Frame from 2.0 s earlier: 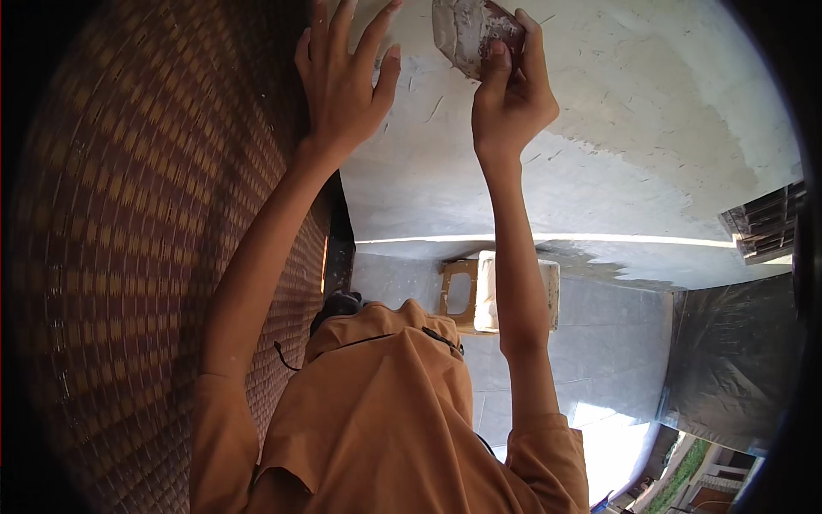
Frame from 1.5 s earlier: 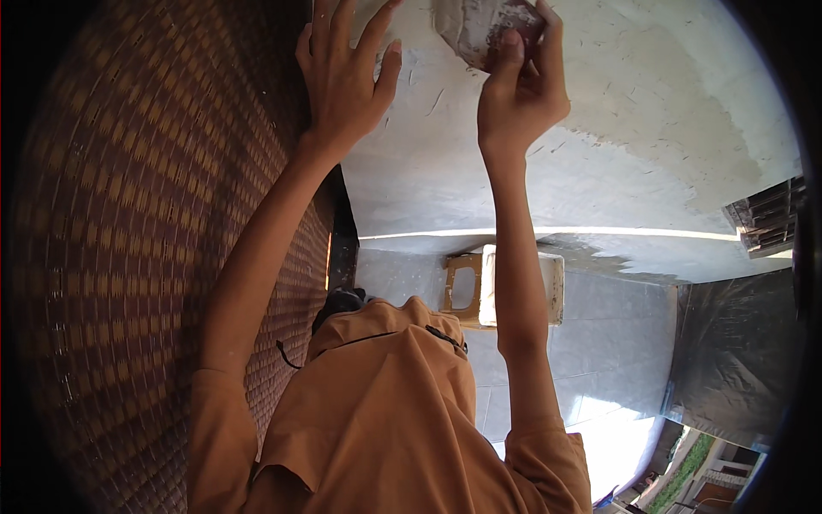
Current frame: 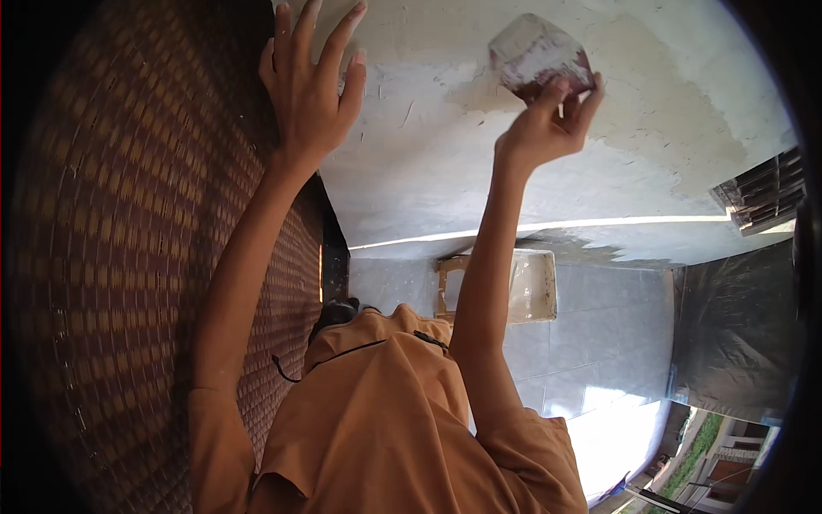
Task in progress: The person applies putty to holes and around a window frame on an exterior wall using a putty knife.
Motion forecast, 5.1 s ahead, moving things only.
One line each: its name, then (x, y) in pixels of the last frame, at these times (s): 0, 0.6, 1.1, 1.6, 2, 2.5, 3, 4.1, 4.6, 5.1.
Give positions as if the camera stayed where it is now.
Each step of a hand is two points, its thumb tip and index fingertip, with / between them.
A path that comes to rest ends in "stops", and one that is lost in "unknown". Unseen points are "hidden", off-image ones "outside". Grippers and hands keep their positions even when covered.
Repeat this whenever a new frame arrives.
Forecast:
red putty scraper: (539, 59) (436, 27) (556, 63) (432, 50) (489, 57) (520, 54) (444, 39) (442, 59) (527, 82) (508, 54)
left hand: (347, 55)/(345, 2) (359, 52)/(354, 1) (349, 52)/outside (348, 49)/outside (344, 49)/outside (349, 46)/outside (364, 48)/outside (369, 44)/outside unknown
right hand: (561, 81)/(588, 74) (488, 45)/(517, 26) (559, 80)/(590, 72) (483, 64)/(504, 42) (512, 74)/(535, 56) (539, 78)/(565, 64) (499, 55)/(522, 33) (489, 73)/(511, 48) (537, 92)/(562, 83) (529, 73)/(559, 62)

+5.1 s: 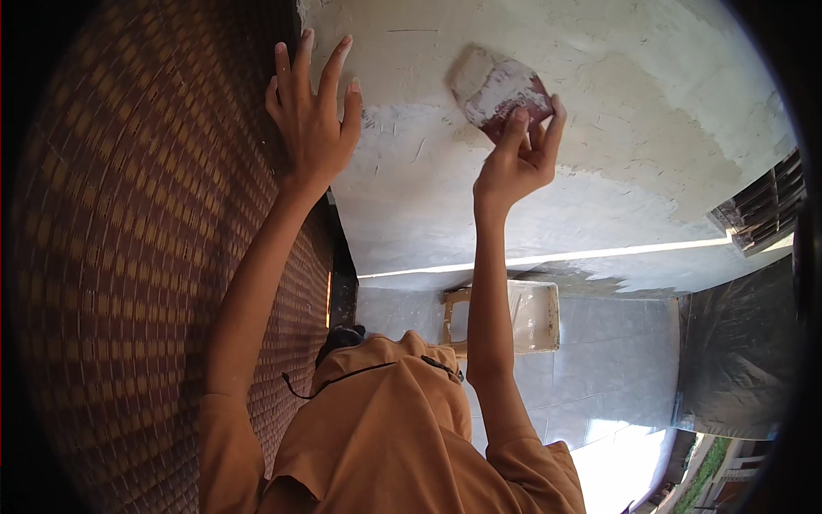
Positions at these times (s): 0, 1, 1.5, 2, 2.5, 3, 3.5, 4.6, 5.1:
red putty scraper: (501, 95) (546, 181) (548, 331) (541, 357) (496, 340) (486, 338) (483, 341) (626, 268) (656, 239)
right hand: (520, 112)/(547, 99) (565, 198)/(589, 179) (562, 339)/(578, 321) (550, 356)/(556, 344) (505, 335)/(508, 327) (494, 332)/(497, 327) (493, 336)/(495, 331) (632, 291)/(631, 272) (663, 271)/(666, 236)

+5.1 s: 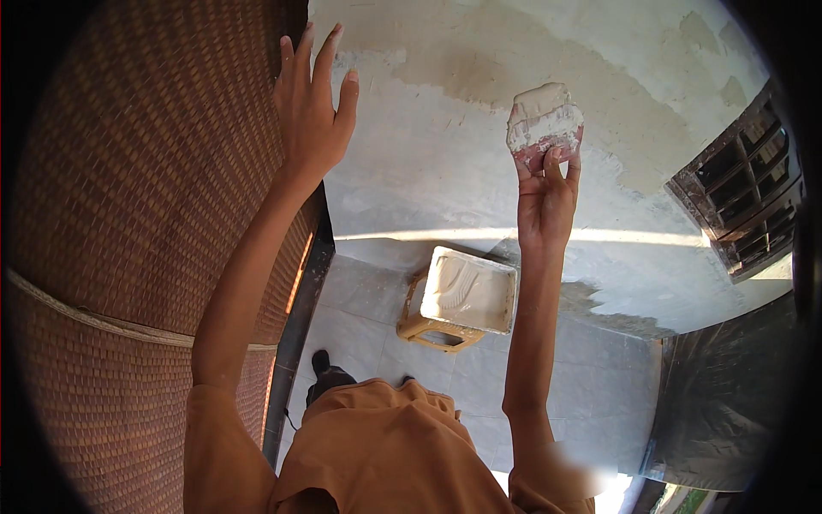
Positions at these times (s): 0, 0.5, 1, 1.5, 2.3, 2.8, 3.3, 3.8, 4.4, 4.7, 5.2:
red putty scraper: (545, 126) (460, 99) (391, 83) (400, 84) (426, 72) (403, 66) (443, 74) (404, 77) (415, 81) (420, 75) (441, 67)
left hand: (354, 75)/(341, 29) (331, 70)/(329, 35) (338, 76)/(336, 48) (350, 77)/(344, 45) unknown
right hand: (555, 151)/(565, 133) (470, 116)/(484, 103) (395, 106)/(382, 85) (388, 106)/(379, 90) (437, 81)/(447, 63) (423, 73)/(432, 57) (444, 84)/(454, 68) (426, 88)/(433, 73) (430, 92)/(439, 79) (433, 86)/(445, 71) (445, 76)/(462, 64)

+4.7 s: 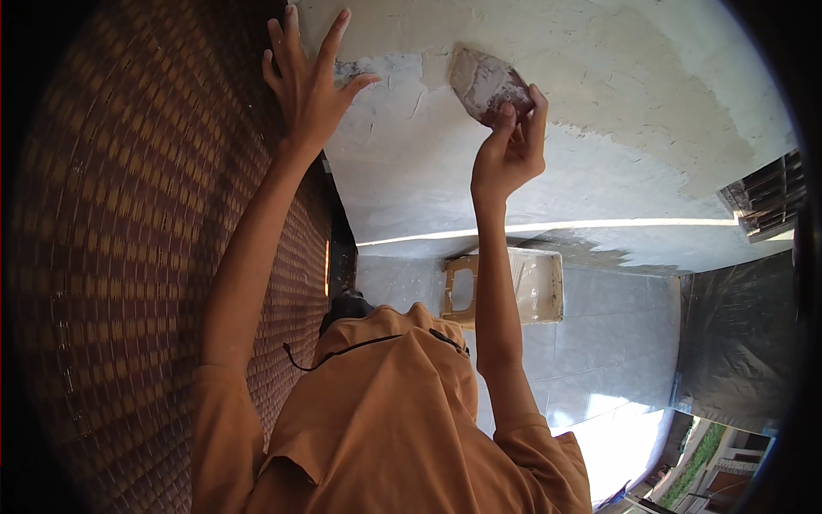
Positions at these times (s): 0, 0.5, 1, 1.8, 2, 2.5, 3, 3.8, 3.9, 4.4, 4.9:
red putty scraper: (489, 87) (524, 78) (460, 83) (503, 67) (567, 96) (464, 83) (578, 138) (464, 75) (519, 83) (563, 96) (460, 88)
right hand: (512, 107)/(532, 86) (533, 95)/(556, 79) (507, 101)/(519, 81) (538, 97)/(563, 83) (572, 118)/(597, 109) (513, 110)/(535, 97) (567, 149)/(581, 144) (505, 100)/(528, 81) (536, 103)/(561, 91) (579, 118)/(597, 112) (481, 103)/(495, 87)

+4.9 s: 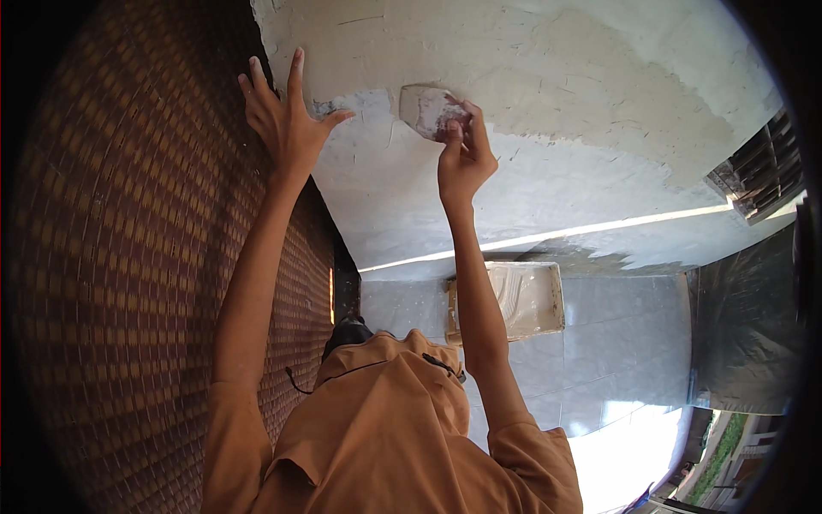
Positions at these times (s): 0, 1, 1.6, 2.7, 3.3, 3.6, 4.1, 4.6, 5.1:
red putty scraper: (433, 113) (491, 111) (423, 102) (538, 246) (532, 317) (510, 315) (493, 318) (487, 323) (496, 316)
left hand: (356, 115)/(300, 52) (354, 113)/(300, 51) (357, 112)/(303, 51) (364, 202)/(341, 159) (449, 324)/(432, 305) (467, 337)/(452, 337) (469, 334)/(474, 334) (472, 335)/(473, 335) (454, 335)/(452, 334)
right hand: (453, 126)/(465, 108) (511, 137)/(533, 124) (468, 117)/(488, 98) (553, 262)/(575, 245) (540, 317)/(546, 302) (516, 312)/(518, 300) (499, 313)/(501, 301) (494, 318)/(496, 307) (506, 314)/(505, 305)

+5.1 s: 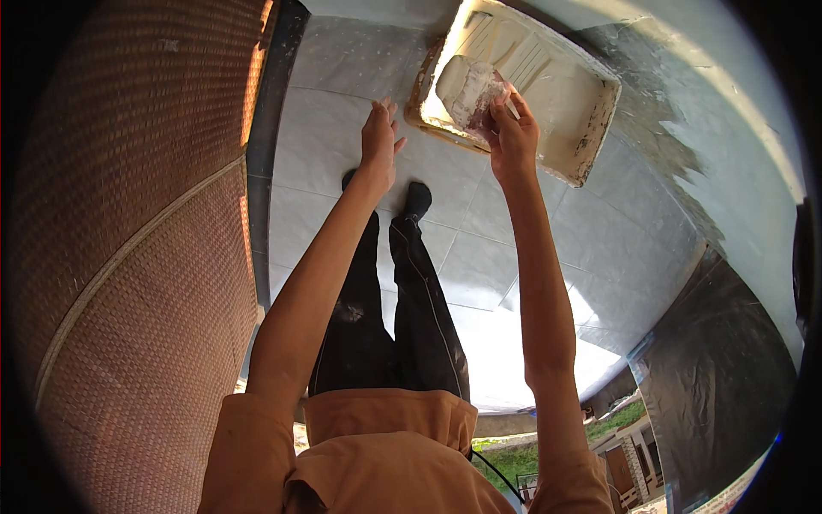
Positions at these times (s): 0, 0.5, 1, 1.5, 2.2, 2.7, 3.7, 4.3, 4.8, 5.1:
red putty scraper: (473, 95) outside hidden hidden hidden hidden hidden hidden hidden hidden
right hand: (493, 98)/(499, 86) (694, 24)/outside unknown

